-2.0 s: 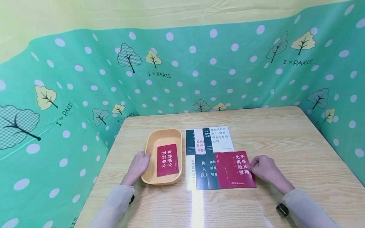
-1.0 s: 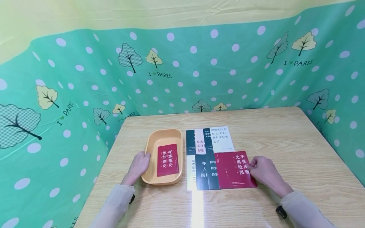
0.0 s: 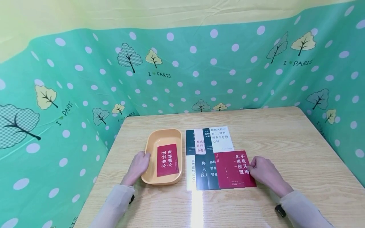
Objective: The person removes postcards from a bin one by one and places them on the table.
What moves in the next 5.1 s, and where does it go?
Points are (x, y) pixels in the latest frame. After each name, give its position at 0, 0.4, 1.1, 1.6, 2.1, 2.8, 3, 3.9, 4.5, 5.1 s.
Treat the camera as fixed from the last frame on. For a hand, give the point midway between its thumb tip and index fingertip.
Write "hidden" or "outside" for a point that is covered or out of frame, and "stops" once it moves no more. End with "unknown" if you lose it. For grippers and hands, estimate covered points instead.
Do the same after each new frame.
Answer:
right hand: (250, 170) (250, 170) (246, 163) (246, 163) (247, 161) (240, 156) (237, 154) (211, 142) (182, 138) (166, 141)

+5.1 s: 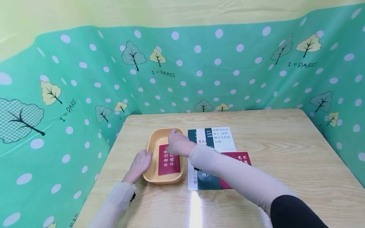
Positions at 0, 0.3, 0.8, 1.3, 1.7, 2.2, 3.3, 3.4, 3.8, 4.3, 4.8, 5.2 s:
red postcard reading 不负过往 不惧将来: (169, 159) (169, 159) (168, 160) (167, 161) (166, 160) (164, 157) (167, 157) (167, 156) (168, 155) (170, 152) (173, 150) (175, 150)
right hand: (168, 140) (164, 148) (164, 151) (161, 155) (164, 152) (166, 143) (168, 150) (168, 150) (169, 150) (171, 147) (175, 143) (178, 143)

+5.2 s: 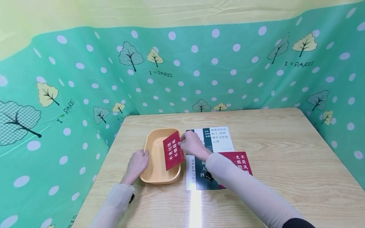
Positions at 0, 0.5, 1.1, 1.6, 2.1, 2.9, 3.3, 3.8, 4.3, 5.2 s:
red postcard reading 不负过往 不惧将来: (173, 150) (178, 148) (185, 144) (193, 140) (199, 139) (209, 140) (214, 140) (218, 139) (224, 137) (232, 137)
right hand: (176, 143) (182, 140) (189, 137) (198, 133) (204, 132) (215, 133) (221, 133) (225, 133) (231, 131) (240, 131)

